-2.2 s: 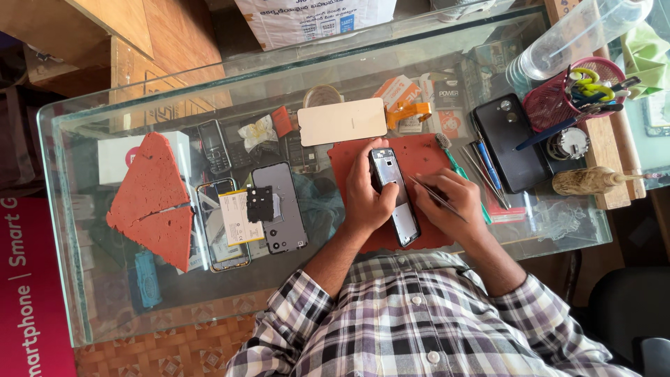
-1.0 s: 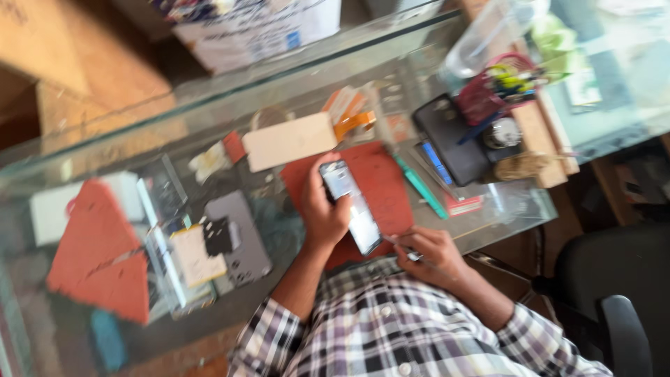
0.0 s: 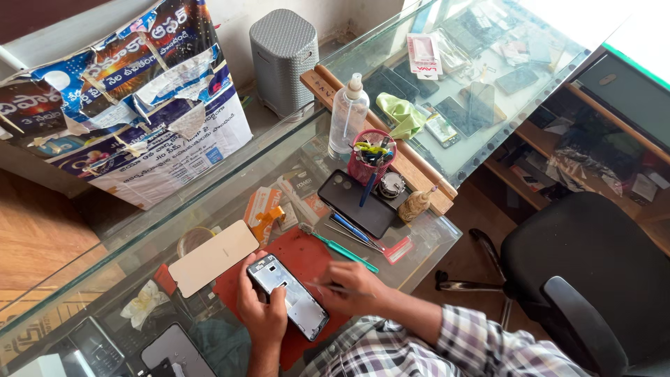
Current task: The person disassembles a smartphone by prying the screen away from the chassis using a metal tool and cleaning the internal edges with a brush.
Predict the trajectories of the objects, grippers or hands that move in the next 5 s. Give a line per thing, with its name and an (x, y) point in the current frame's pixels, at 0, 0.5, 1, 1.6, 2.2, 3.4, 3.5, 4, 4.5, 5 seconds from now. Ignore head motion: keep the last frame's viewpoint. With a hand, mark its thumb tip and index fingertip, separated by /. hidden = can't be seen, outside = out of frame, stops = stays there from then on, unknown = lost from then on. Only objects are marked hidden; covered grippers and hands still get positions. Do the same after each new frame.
thin metal pry tool: (329, 286) (315, 263) (311, 260) (309, 261) (313, 267) (316, 273) (317, 274) (318, 280) stops
right hand: (322, 292)/(323, 287) (293, 265)/(291, 260) (292, 260)/(287, 251) (290, 263)/(287, 254) (294, 270)/(293, 262) (297, 273)/(297, 264) stops

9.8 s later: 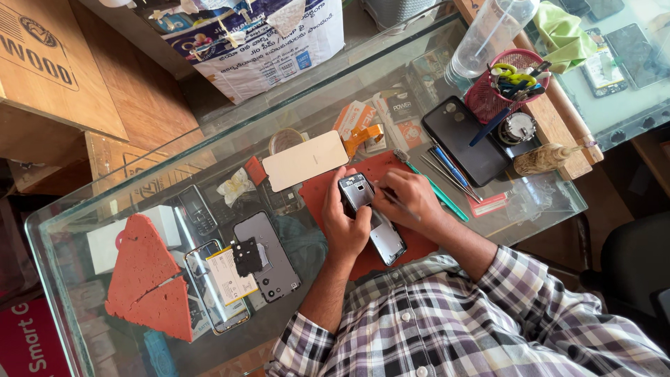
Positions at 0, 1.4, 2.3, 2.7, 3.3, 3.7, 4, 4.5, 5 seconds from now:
thin metal pry tool: (396, 201) (401, 188) (398, 189) (402, 199) (410, 213) (408, 221) (415, 233) (426, 247) (410, 201)
right hand: (374, 193)/(383, 191) (377, 186)/(378, 177) (374, 189)/(378, 181) (378, 197)/(381, 191) (386, 210)/(390, 204) (390, 220)/(393, 212) (398, 233)/(400, 226) (410, 250)/(416, 248) (387, 196)/(384, 183)

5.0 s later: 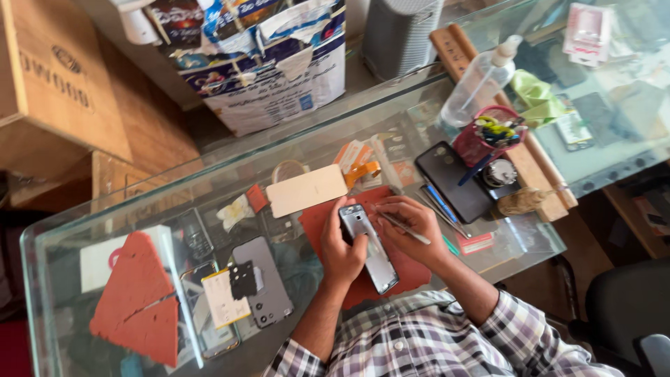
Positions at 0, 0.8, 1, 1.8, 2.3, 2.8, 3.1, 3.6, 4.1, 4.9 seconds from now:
thin metal pry tool: (403, 227) (399, 225) (398, 229) (394, 221) (394, 223) (392, 224) (395, 224) (390, 224) (396, 215) (393, 229)

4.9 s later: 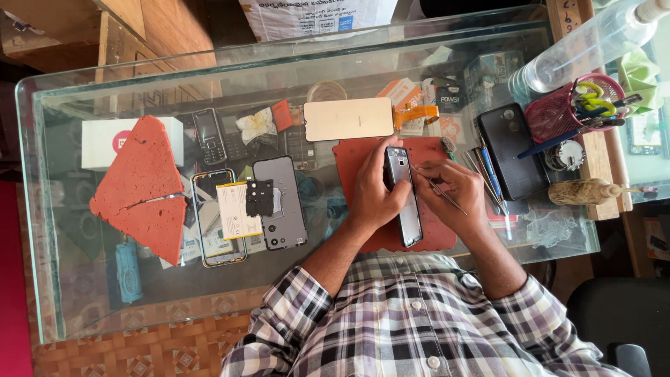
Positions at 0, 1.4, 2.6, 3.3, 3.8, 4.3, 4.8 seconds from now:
thin metal pry tool: (439, 191) (468, 232) (441, 181) (439, 184) stops
right hand: (419, 180)/(423, 170) (439, 221)/(440, 217) (421, 167)/(423, 161) stops

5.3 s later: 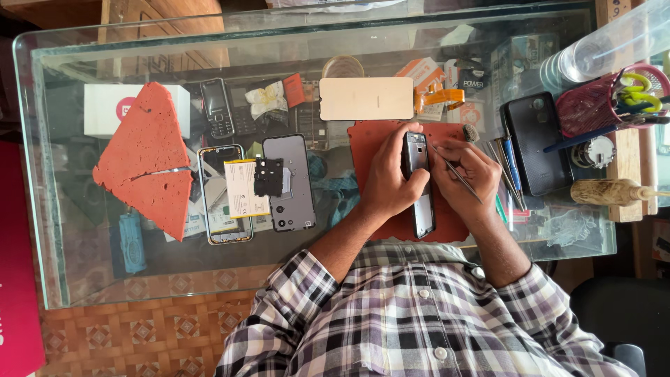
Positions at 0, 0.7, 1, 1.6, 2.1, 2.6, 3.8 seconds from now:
smartphone chassis: (420, 185) (416, 186) (417, 184) (413, 172) stops
thin metal pry tool: (455, 174) (455, 178) (455, 182) (464, 214) (464, 216) (469, 215) (455, 189)
left hand: (417, 169)/(414, 123) (414, 170)/(412, 126) (411, 170)/(411, 127) (406, 160)/(405, 116) stops
right hand: (437, 155)/(442, 151) (435, 161)/(439, 155) (434, 167)/(439, 162) (438, 196)/(446, 192) (442, 198)/(449, 197) (445, 199)/(453, 192) (434, 170)/(441, 165)

